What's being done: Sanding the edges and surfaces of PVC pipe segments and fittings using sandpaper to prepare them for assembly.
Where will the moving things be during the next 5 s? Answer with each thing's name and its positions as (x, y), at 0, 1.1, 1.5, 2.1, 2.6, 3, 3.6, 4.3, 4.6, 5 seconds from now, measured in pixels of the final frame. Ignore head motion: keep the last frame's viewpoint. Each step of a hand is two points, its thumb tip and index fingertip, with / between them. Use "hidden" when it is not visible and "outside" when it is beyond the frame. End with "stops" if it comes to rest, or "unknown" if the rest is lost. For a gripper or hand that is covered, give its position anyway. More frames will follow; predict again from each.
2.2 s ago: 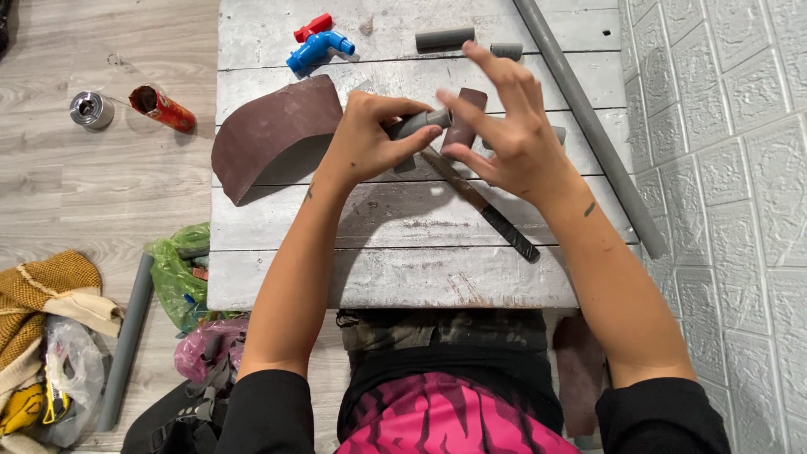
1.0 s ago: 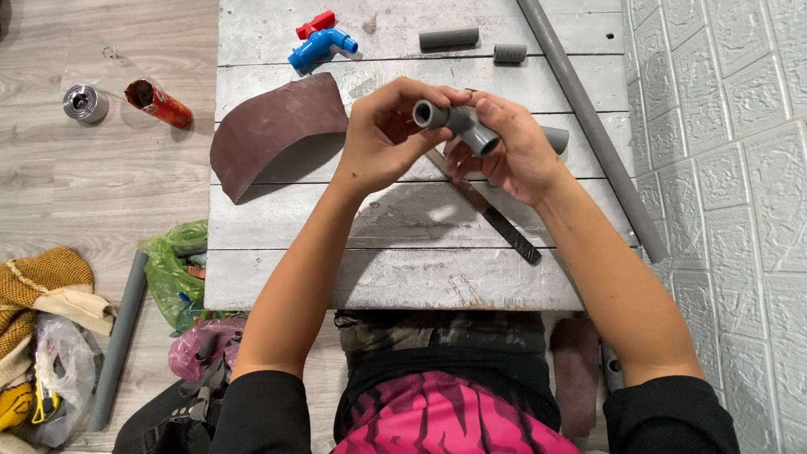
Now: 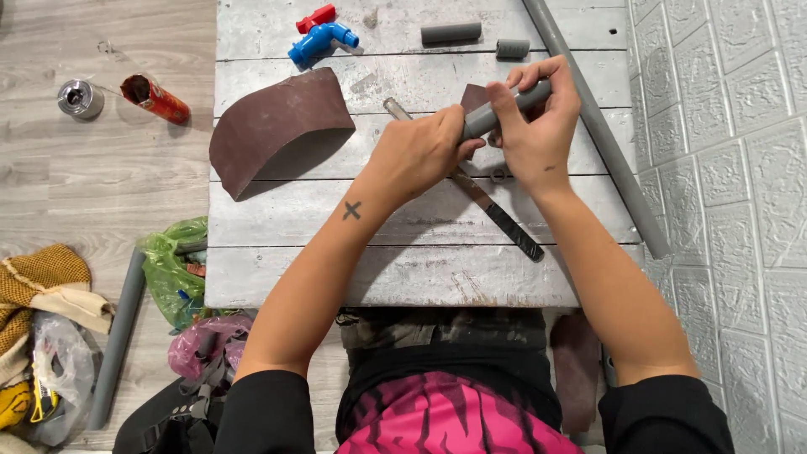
grey PVC tee fitting: (507, 107) (526, 93) (533, 88) (524, 101) stops
short grey PVC pipe piece: (462, 130) (426, 91) (449, 96) (430, 44) outside outside outside (428, 144) (448, 131) (439, 134)
large maroon sandpaper sheet: (277, 125) (277, 125) (277, 125) (277, 125) (277, 125) (285, 154) (346, 182) (365, 156) (373, 152) (380, 139)
left hand: (477, 139)/(450, 131) (448, 114)/(441, 113) (448, 116)/(471, 111) (430, 71)/(454, 64) (349, 67)/(337, 64) (337, 166)/(318, 157) (364, 199)/(380, 175) (386, 198)/(389, 142) (380, 189)/(372, 129) (407, 162)/(363, 118)

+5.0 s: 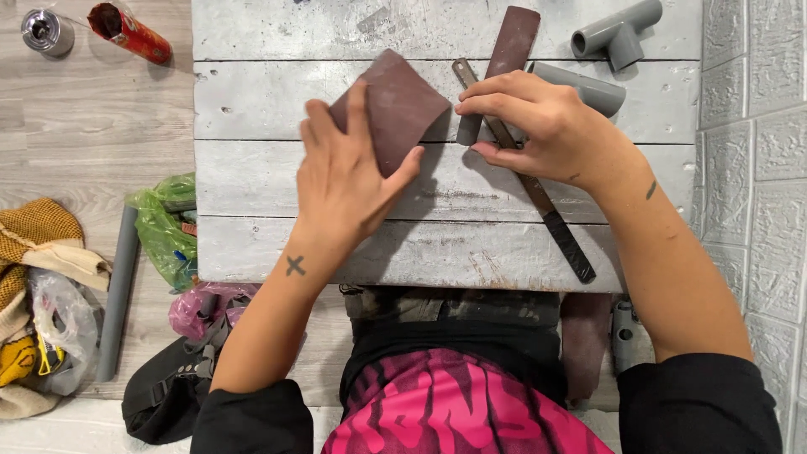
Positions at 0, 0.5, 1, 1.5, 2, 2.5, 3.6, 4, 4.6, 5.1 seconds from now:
short grey PVC pipe piece: (469, 126) (477, 115) (501, 106) (625, 151) stops
large maroon sandpaper sheet: (385, 116) (345, 154) (341, 163) (245, 175) stops
low white plank table: (446, 96) (446, 96) (446, 96) (446, 96) (446, 96) (431, 138) (398, 317) (398, 317) (398, 317) (393, 271)
left hand: (422, 146)/(361, 76) (334, 146)/(311, 83) (321, 175)/(308, 120) (214, 204)/(219, 198) (199, 260)/(187, 238) (198, 220)/(189, 205) (383, 361)/(384, 343) (310, 330)/(312, 301) (316, 351)/(310, 320) (227, 301)/(227, 246)
right hand: (483, 143)/(463, 111) (485, 135)/(470, 98) (507, 127)/(496, 90) (609, 195)/(634, 131) (648, 250)/(679, 206) (641, 236)/(667, 193) (438, 354)/(440, 307) (492, 339)/(487, 300) (508, 367)/(499, 352) (633, 252)/(627, 243)

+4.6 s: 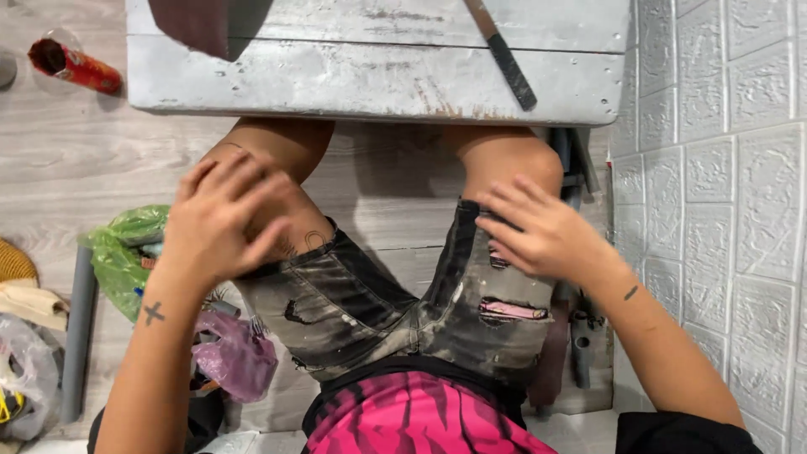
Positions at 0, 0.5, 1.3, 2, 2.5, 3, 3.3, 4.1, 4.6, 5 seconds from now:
low white plank table: (376, 50) (371, 32) (387, 94) (387, 94) (387, 94) (387, 94) (387, 94) outside outside outside
left hand: (283, 213)/(278, 171) (181, 120)/(187, 90) (177, 259)/(224, 205) (206, 193)/(289, 158) (37, 335)/(168, 246) (444, 392)/(435, 377) (319, 344)/(329, 305) (144, 103)/(164, 93) (157, 85)/(173, 88) (151, 67)/(139, 58)
right hand: (498, 235)/(486, 214) (602, 108)/(595, 86) (693, 346)/(643, 349) (662, 212)/(577, 182) (778, 381)/(662, 287) outside/(451, 435) (606, 193)/(637, 139) (617, 137)/(682, 85) (625, 92)/(691, 39) (649, 2)/outside

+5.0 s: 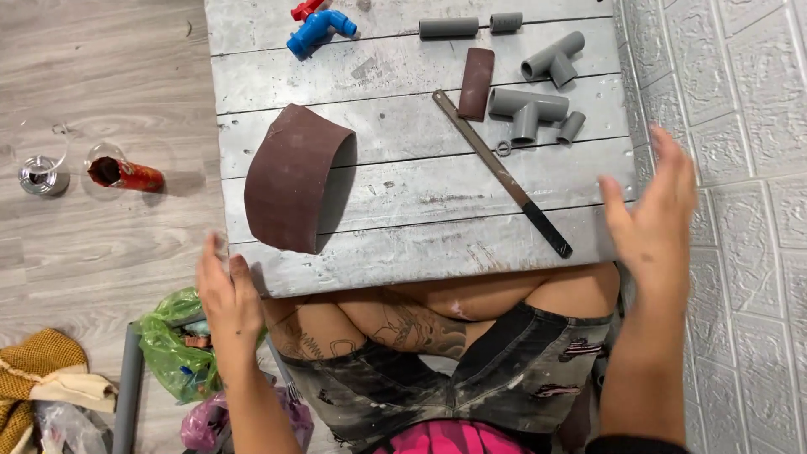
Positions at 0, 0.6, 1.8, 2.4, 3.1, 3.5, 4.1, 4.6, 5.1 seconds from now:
small folded maroon sandpaper: (475, 84) (468, 74) (623, 238) (607, 229) (519, 212) (463, 178) (433, 120) (405, 90) (371, 58)
saw blade with black taped handle: (501, 173) (501, 173) (444, 142) (410, 164) (263, 149) (248, 143) (237, 135) (242, 138) (252, 142)
left hand: (236, 253)/(217, 234) (437, 220)/(438, 198) (490, 242)/(501, 231) (444, 251)/(459, 242) (335, 224)/(337, 235) (321, 223)/(324, 233) (313, 214)/(318, 228) (307, 212)/(317, 222) (318, 220)/(318, 220)
right hand: (596, 182)/(641, 130) (465, 66)/(485, 36) (627, 240)/(648, 224) (593, 231)/(602, 216) (515, 218)/(509, 222) (454, 181)/(453, 186) (424, 119)/(423, 125) (400, 88)/(398, 95) (373, 63)/(362, 61)

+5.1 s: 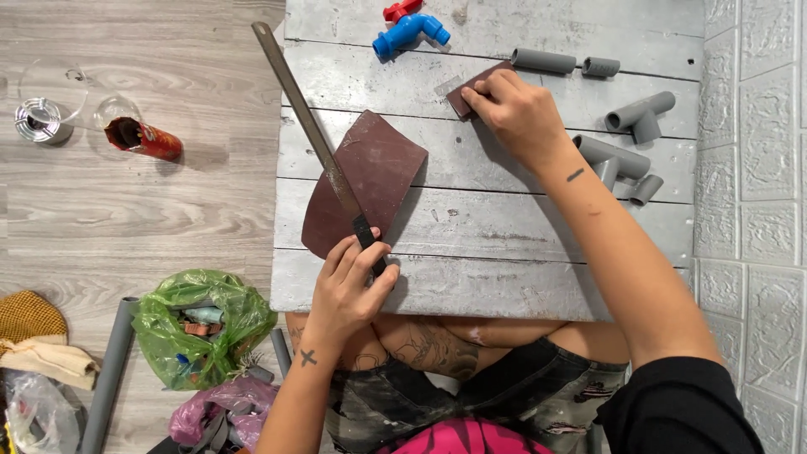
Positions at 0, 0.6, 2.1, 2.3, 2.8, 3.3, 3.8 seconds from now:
large maroon sandpaper sheet: (366, 183) (366, 183) (370, 173) (322, 186) (145, 287) (241, 283) (329, 259)
small folded maroon sandpaper: (479, 90) (462, 54) (485, 167) (423, 261) (361, 174) (342, 109) (414, 99)
saw blade with black taped handle: (323, 151) (322, 155) (253, 169) (172, 149) outside (66, 277) (181, 228)
left hand: (389, 262)/(392, 266) (389, 263)/(392, 267) (381, 230)/(353, 219) (331, 214)/(301, 210) (190, 286)/(132, 314) (295, 294)/(232, 309) (372, 281)/(330, 274)
right hand: (480, 95)/(468, 91) (457, 57)/(452, 54) (500, 156)/(481, 155) (435, 269)/(423, 261) (373, 182)/(370, 178) (353, 119)/(352, 118) (429, 100)/(423, 97)

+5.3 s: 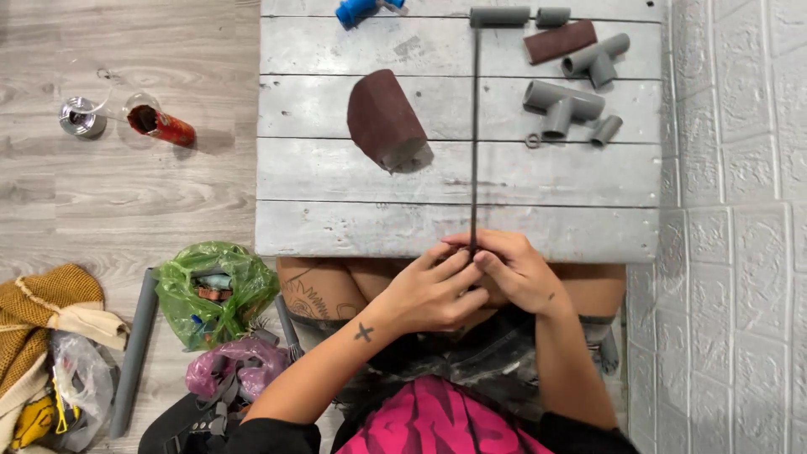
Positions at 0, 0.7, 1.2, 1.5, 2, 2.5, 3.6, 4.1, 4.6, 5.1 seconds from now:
large maroon sandpaper sheet: (386, 120) (382, 154) (359, 151) (368, 160) (439, 215) (438, 226) (380, 163) (394, 164) (395, 166) (404, 177)
saw blade with black taped handle: (474, 151) (572, 214) (579, 207) (519, 214) (485, 154) (485, 154) (482, 168) (684, 179) (641, 198) (638, 166)
left hand: (482, 295)/(477, 285) (392, 151)/(394, 117) (374, 165)/(363, 116) (366, 196)/(376, 139) (429, 258)/(436, 178) (386, 259)/(418, 189) (409, 200)/(387, 171) (416, 224)/(402, 183) (410, 215)/(407, 187) (416, 226)/(418, 180)
right hand: (479, 251)/(450, 241) (585, 289)/(570, 293) (585, 283)/(581, 282) (562, 269)/(556, 263) (476, 204)/(449, 191) (452, 196)/(452, 190) (549, 217)/(541, 190) (675, 250)/(663, 258) (668, 254)/(655, 260) (638, 227)/(649, 196)

